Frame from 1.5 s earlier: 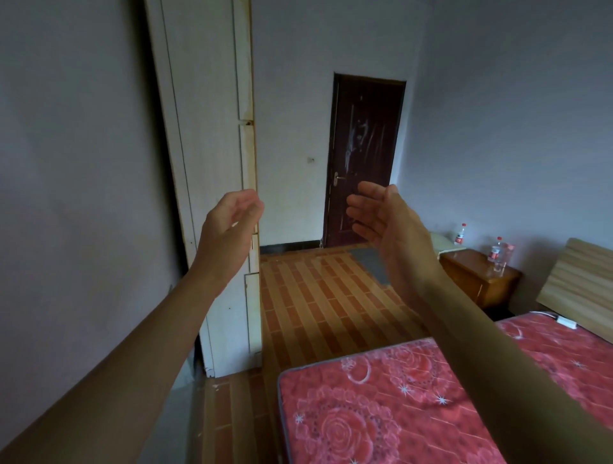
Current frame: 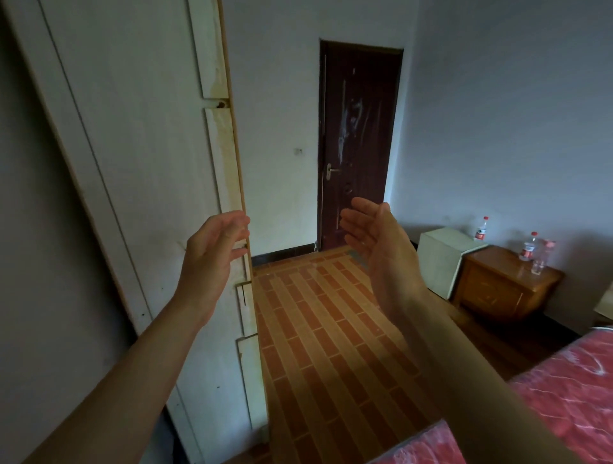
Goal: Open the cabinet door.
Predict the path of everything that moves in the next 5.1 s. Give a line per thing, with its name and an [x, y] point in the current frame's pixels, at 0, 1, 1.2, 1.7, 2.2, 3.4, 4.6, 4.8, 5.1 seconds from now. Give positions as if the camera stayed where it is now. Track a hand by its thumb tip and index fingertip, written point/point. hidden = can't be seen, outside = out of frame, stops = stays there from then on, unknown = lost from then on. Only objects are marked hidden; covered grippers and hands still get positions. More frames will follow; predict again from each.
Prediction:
left hand: [240, 218]/[249, 213] [277, 169]/[282, 169] [286, 166]/[289, 166] [293, 164]/[300, 165] [311, 162]/[315, 162] [312, 154]/[311, 156] [264, 161]/[263, 162] [254, 161]/[253, 162] [242, 164]/[240, 166]
right hand: [383, 206]/[354, 201] [334, 171]/[324, 170] [336, 168]/[328, 169] [332, 161]/[329, 164] [347, 160]/[343, 162] [340, 150]/[333, 151] [285, 149]/[278, 153] [274, 150]/[268, 152] [260, 151]/[254, 155]

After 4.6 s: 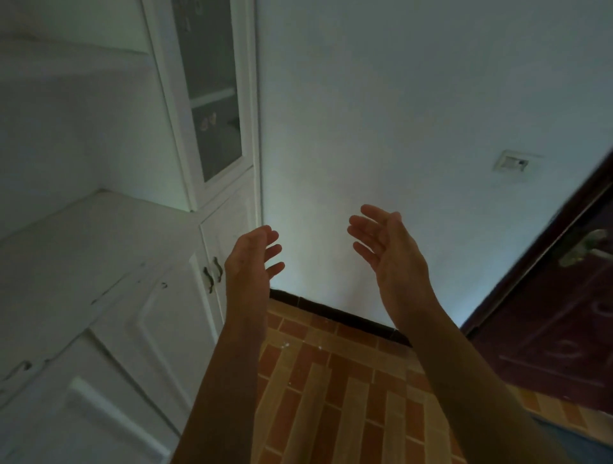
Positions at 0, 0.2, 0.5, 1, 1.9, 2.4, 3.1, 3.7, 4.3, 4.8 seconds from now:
white paneled cabinet door: [168, 335] [168, 335] [168, 335] [168, 335] [168, 335] [168, 335] [168, 335] [175, 323] stops
left hand: [259, 235]/[271, 229] [249, 205]/[257, 202] [224, 195]/[233, 193] [228, 153]/[231, 156] [204, 185]/[204, 187] [213, 247]/[211, 245] [211, 288]/[209, 283] [214, 282]/[212, 276] [210, 282]/[211, 276] [209, 278]/[213, 280]
right hand: [393, 214]/[362, 209] [358, 185]/[335, 181] [317, 165]/[300, 168] [298, 132]/[278, 138] [251, 150]/[234, 159] [241, 218]/[226, 227] [231, 264]/[217, 268] [219, 274]/[211, 258] [212, 281]/[210, 255] [214, 275]/[211, 255]

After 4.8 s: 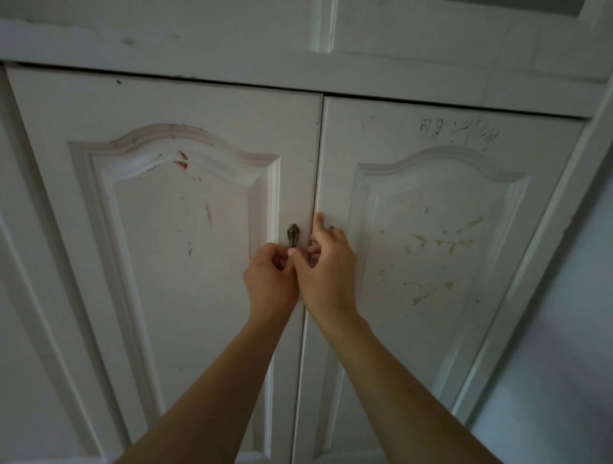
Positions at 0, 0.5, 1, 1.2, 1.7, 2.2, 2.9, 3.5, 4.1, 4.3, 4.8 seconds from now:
white paneled cabinet door: [187, 273] [181, 285] [178, 285] [172, 290] [162, 292] [92, 317] outside outside outside outside outside
left hand: [290, 253]/[293, 262] [288, 264]/[290, 284] [283, 281]/[281, 295] [276, 290]/[277, 303] [241, 328]/[229, 315] [21, 442]/[31, 409] unknown
right hand: [293, 247]/[321, 207] [292, 252]/[308, 232] [298, 263]/[303, 250] [294, 269]/[300, 258] [258, 310]/[267, 298] [69, 440]/[86, 414] unknown

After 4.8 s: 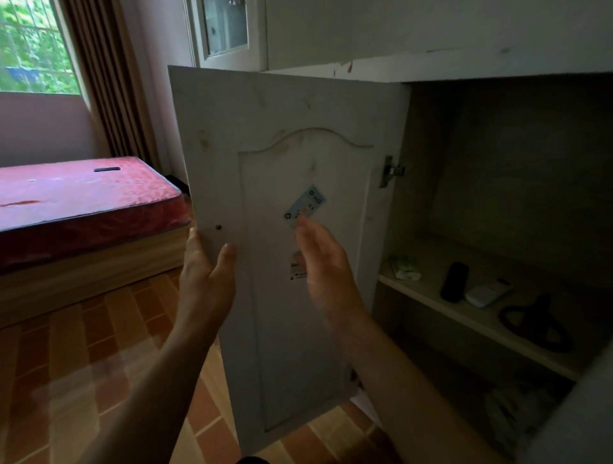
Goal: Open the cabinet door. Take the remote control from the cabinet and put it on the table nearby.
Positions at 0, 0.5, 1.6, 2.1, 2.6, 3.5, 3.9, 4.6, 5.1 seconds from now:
white paneled cabinet door: [292, 254] [295, 233] stops
black remote control: [455, 281] [455, 281] [455, 281] [455, 280] [454, 271] [486, 258] [483, 218] hidden hidden
left hand: [231, 240]/[206, 221] [380, 259]/[355, 228] [454, 256]/[459, 267] [451, 273]/[450, 274] [455, 276]/[448, 263] [469, 278]/[484, 247] [470, 242]/[477, 206] unknown
right hand: [297, 229]/[295, 214] [426, 245]/[415, 231] [473, 244]/[473, 257] [475, 250]/[465, 268] [466, 268]/[463, 266] [488, 276]/[500, 249] [490, 243]/[501, 211] unknown

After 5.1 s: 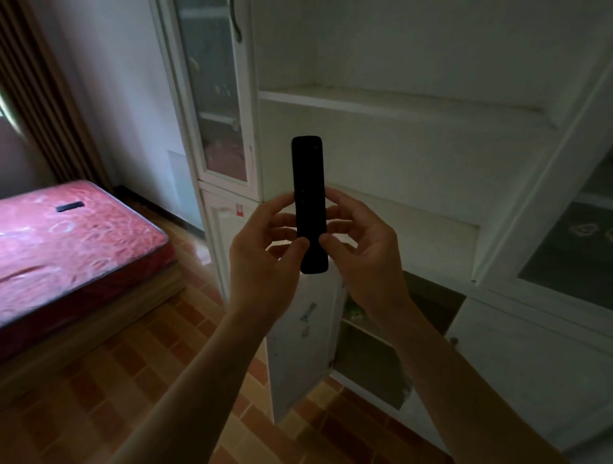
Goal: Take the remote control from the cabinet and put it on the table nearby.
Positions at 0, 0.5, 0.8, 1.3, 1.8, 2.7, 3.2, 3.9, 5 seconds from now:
black remote control: [310, 205] [31, 229] outside outside outside outside hidden hidden hidden
left hand: [310, 236]/[301, 195] [41, 268]/outside outside outside outside outside unknown
right hand: [321, 232]/[324, 191] [65, 262]/[54, 207] outside outside outside outside unknown

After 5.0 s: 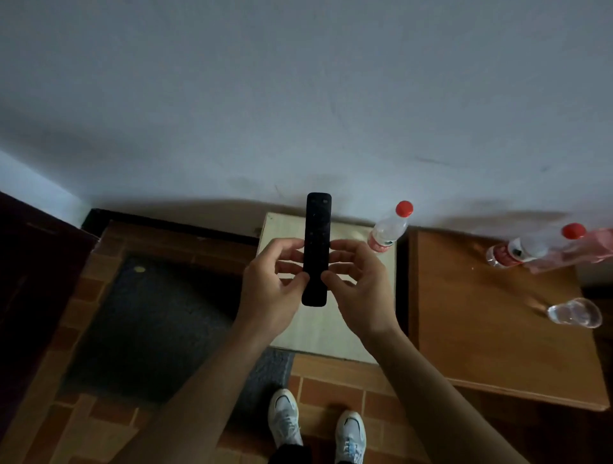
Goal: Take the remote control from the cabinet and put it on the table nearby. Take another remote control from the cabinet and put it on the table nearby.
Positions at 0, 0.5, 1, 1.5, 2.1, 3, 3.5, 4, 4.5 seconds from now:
black remote control: [317, 249] [294, 286] [290, 293] [288, 296] [289, 300] [289, 300] [289, 300] hidden hidden
left hand: [309, 271]/[305, 240] [288, 298]/[288, 281] [283, 303]/[285, 289] [281, 302]/[284, 296] [264, 238]/[278, 246] unknown
right hand: [324, 273]/[329, 249] [297, 300]/[303, 287] [296, 305]/[298, 293] [294, 302]/[297, 294] [308, 245]/[311, 238] unknown

